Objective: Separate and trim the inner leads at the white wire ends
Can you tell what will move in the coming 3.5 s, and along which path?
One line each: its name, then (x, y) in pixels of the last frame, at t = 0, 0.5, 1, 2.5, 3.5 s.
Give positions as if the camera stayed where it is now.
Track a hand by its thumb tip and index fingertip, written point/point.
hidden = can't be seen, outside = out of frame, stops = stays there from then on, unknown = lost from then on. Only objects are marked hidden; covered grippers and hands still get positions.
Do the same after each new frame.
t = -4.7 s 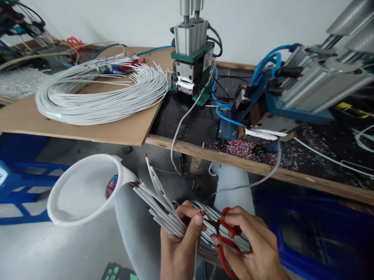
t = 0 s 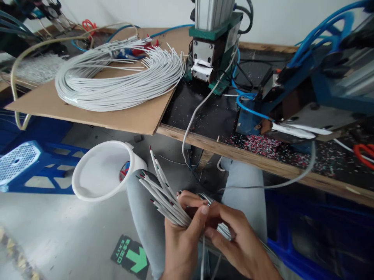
right hand: (203, 239)/(203, 233) (199, 256)/(206, 246) (202, 222)/(207, 224) (206, 213)/(210, 223) (215, 219)/(215, 231)

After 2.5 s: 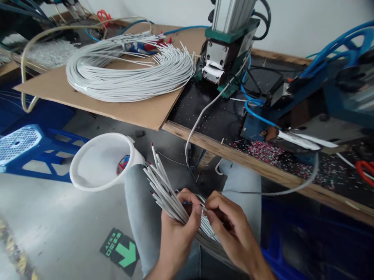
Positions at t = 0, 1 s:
right hand: (204, 212)/(207, 222) (213, 218)/(212, 230)

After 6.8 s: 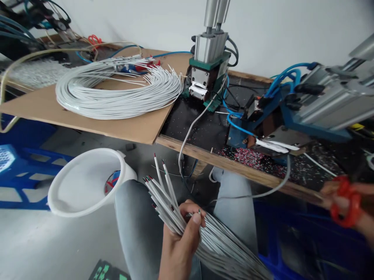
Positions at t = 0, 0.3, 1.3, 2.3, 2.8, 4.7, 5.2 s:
red-handled scissors: hidden (228, 239) (226, 239) (229, 233) (227, 231) (263, 232) (240, 238)
bundle of white wires with stripped ends: (192, 232) (192, 233) (190, 235) (192, 233) (191, 232) hidden (186, 240)
left hand: (203, 208)/(203, 215) (203, 211)/(203, 217) (197, 216)/(204, 217) (200, 216)/(207, 219) (203, 214)/(207, 220) unknown

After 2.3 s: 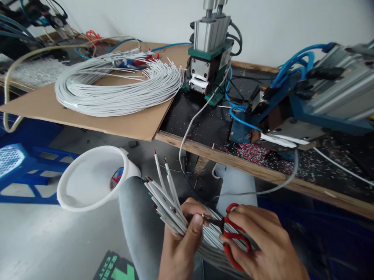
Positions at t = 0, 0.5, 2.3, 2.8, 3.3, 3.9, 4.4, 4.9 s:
red-handled scissors: (231, 232) (229, 229) (267, 230) (242, 237) (223, 240) (223, 236) stops
bundle of white wires with stripped ends: (192, 231) (190, 230) hidden (187, 237) stops
right hand: (230, 231)/(228, 222) (227, 226)/(225, 221) (261, 217)/(263, 217) (237, 232)/(240, 230) (222, 239)/(223, 230) (220, 234)/(222, 226) stops

